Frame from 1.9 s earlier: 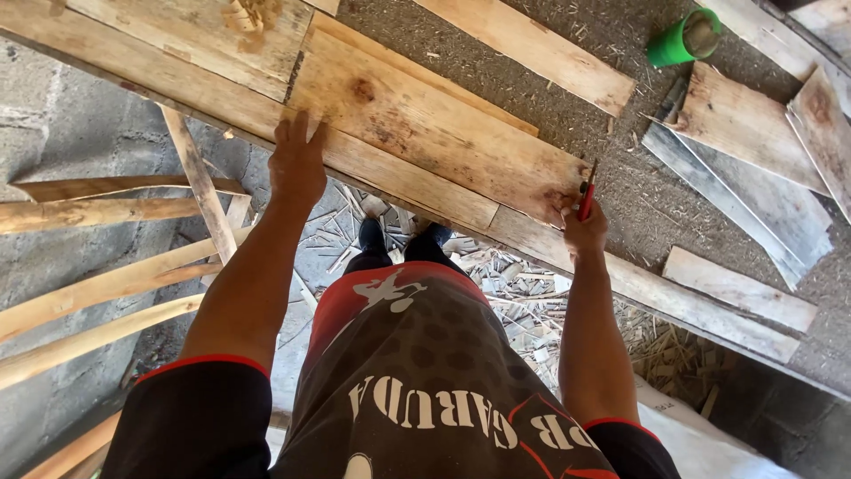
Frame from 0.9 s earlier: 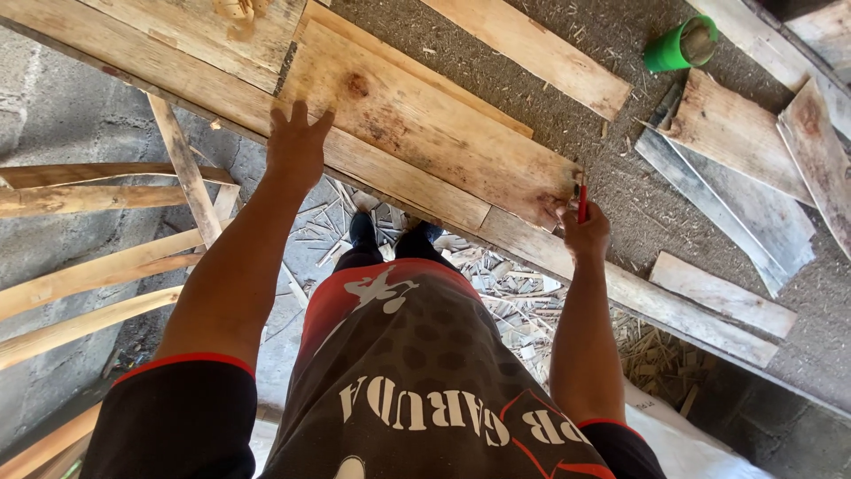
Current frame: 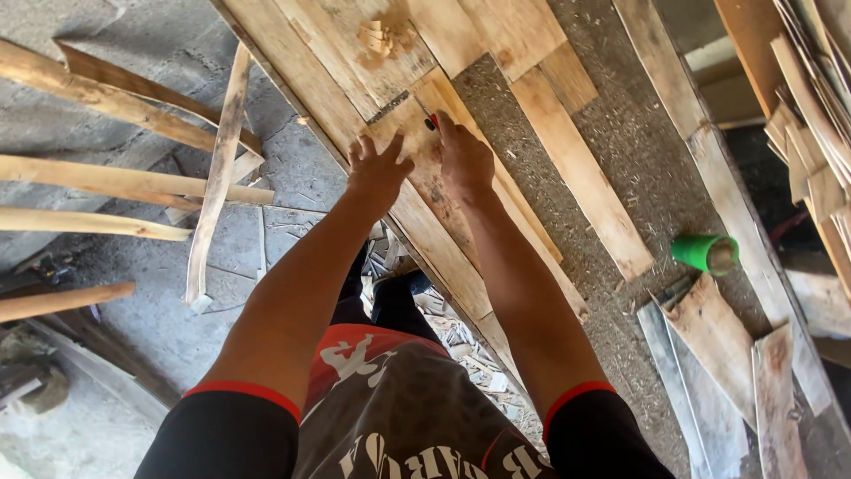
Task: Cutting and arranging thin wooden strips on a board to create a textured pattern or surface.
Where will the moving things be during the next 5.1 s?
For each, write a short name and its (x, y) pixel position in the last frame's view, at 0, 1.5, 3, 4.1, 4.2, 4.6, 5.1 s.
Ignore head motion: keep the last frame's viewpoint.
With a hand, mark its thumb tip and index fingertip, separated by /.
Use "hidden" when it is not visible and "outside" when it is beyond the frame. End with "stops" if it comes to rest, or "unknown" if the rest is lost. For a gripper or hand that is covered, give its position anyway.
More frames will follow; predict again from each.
wide wood veneer strip with a dark knot: (459, 213) (455, 206) (468, 200) (598, 260) (594, 268) stops
red utility knife: (433, 122) (426, 117) (442, 110) (704, 182) (707, 206) (694, 213) (670, 205)
left hand: (391, 181)/(409, 161) (385, 185)/(407, 160) (386, 170)/(381, 124) (582, 224)/(577, 223) (583, 230)/(579, 224) (604, 239)/(603, 214) (536, 332)/(579, 279)
right hand: (449, 143)/(440, 111) (449, 139)/(436, 108) (458, 134)/(451, 105) (691, 207)/(708, 181) (694, 226)/(710, 204) (678, 232)/(702, 209) (653, 227)/(678, 207)

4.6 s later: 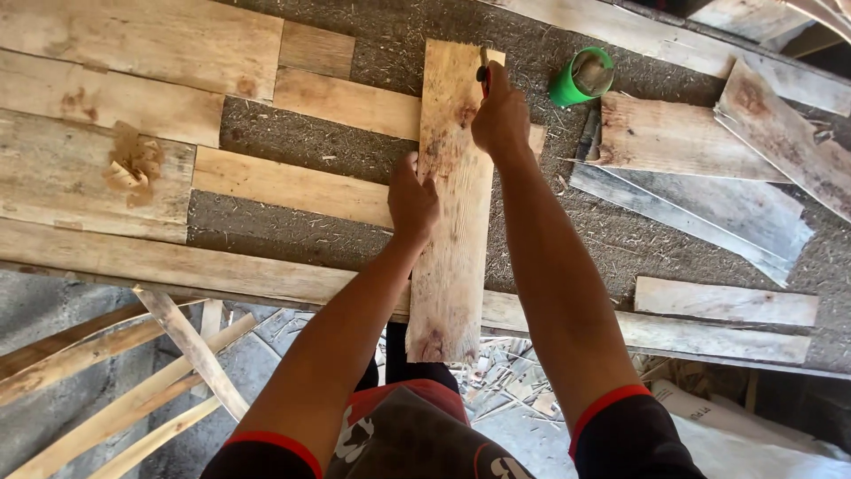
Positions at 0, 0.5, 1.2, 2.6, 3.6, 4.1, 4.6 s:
red utility knife: (485, 76) (476, 80) (479, 84) (475, 104) (476, 122) (473, 136) (471, 144)
left hand: (431, 172)/(411, 152) (454, 292)/(447, 219) (453, 282)/(450, 219) (458, 282)/(451, 214) (456, 282)/(451, 216) (457, 287)/(447, 216) (457, 278)/(450, 212)
right hand: (489, 104)/(489, 65) (481, 111)/(485, 74) (488, 115)/(484, 80) (487, 129)/(481, 102) (485, 144)/(483, 117) (482, 159)/(478, 132) (484, 170)/(478, 138)

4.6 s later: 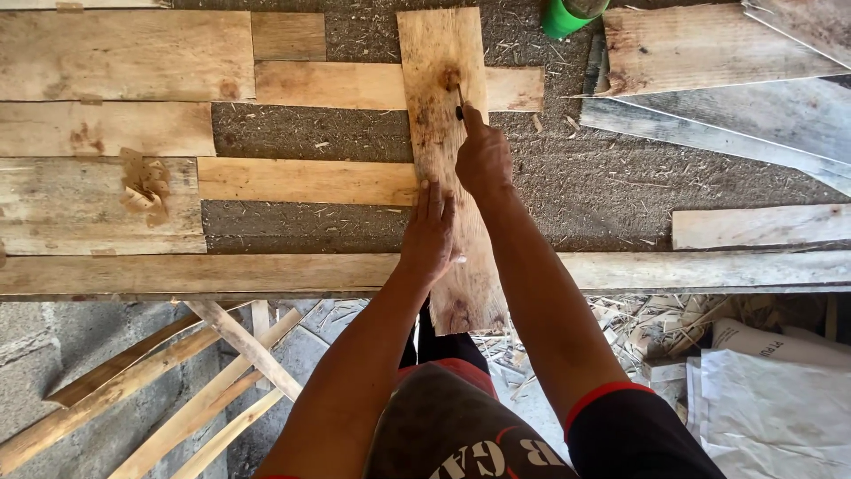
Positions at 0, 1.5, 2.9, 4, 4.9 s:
wide wood veneer strip with a dark knot: (452, 166) (450, 161) (449, 151) (419, 88) (418, 86)
red utility knife: (463, 114) (464, 153) (471, 185) (438, 87) (435, 91)
left hand: (465, 257)/(448, 189) (465, 263)/(446, 193) (470, 248)/(432, 186) (444, 236)/(434, 177) (441, 233)/(434, 173)
right hand: (480, 140)/(470, 106) (481, 178)/(469, 147) (485, 206)/(479, 177) (453, 112)/(448, 75) (446, 129)/(444, 85)

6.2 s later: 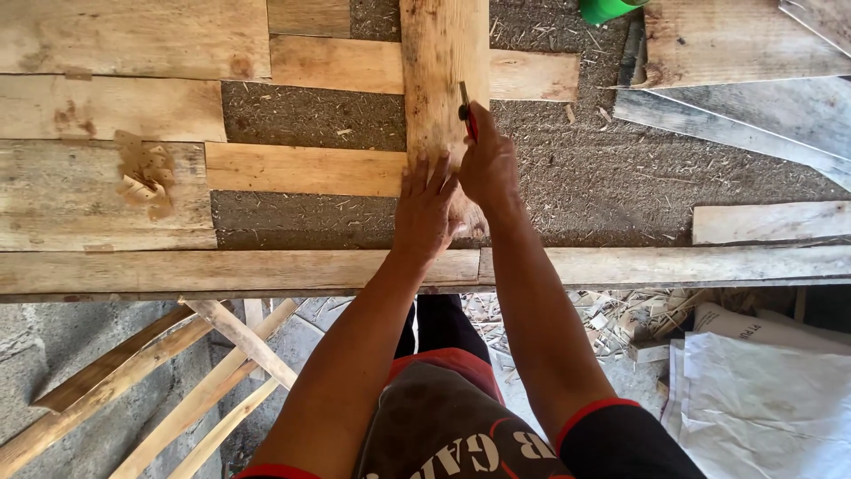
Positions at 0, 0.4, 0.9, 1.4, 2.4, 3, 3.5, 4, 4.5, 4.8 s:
red utility knife: (468, 114) (465, 79) (461, 83) (463, 96) (464, 133) (471, 139) (475, 130) (469, 86) (469, 90) (470, 96)
right hand: (481, 141)/(473, 107) (475, 99)/(473, 65) (473, 104)/(469, 74) (479, 122)/(470, 90) (475, 162)/(471, 127) (486, 164)/(479, 128) (485, 153)/(484, 124) (480, 102)/(478, 74) (485, 114)/(477, 83) (486, 120)/(477, 88)

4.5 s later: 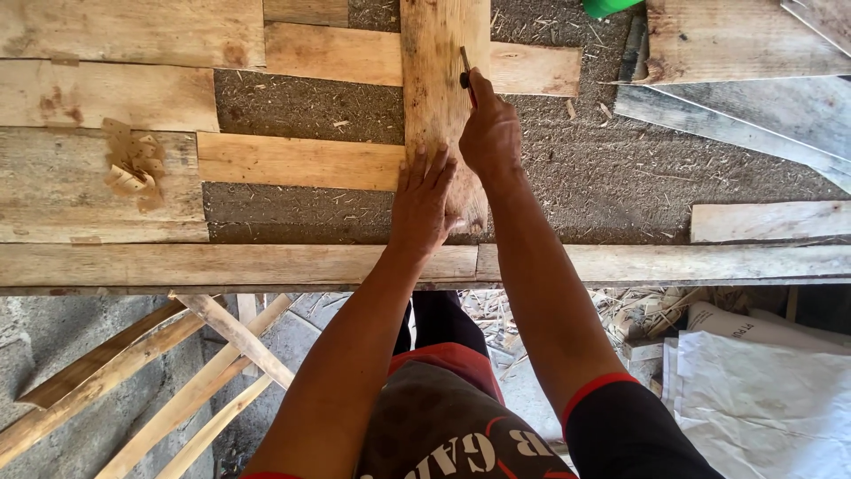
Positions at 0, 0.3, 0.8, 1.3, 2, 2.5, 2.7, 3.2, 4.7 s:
red utility knife: (468, 81) (468, 87) (465, 101) (466, 116) (466, 137) (470, 162) (471, 163) (472, 166) (476, 221)
right hand: (484, 105)/(476, 73) (485, 112)/(476, 79) (481, 129)/(474, 96) (480, 140)/(474, 108) (485, 165)/(477, 128) (486, 185)/(477, 154) (486, 182)/(478, 154) (488, 189)/(480, 156) (487, 243)/(483, 217)

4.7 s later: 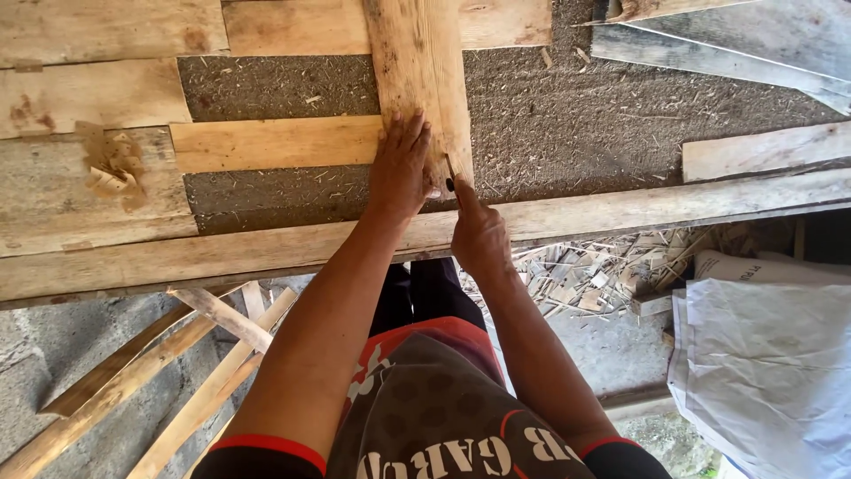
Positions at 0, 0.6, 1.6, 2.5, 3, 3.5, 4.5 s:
red utility knife: (453, 184) (456, 208) (465, 200) (455, 203) (450, 227) (456, 209) (461, 230)
left hand: (430, 186)/(427, 121) (436, 189)/(430, 126) (434, 193)/(445, 132) (413, 163)/(450, 127) (435, 188)/(443, 134) (433, 193)/(444, 131) (424, 191)/(436, 133)
right hand: (465, 206)/(460, 179) (467, 236)/(462, 206) (472, 223)/(473, 192) (463, 225)/(460, 196) (461, 256)/(456, 222) (465, 230)/(464, 203) (473, 247)/(465, 217)

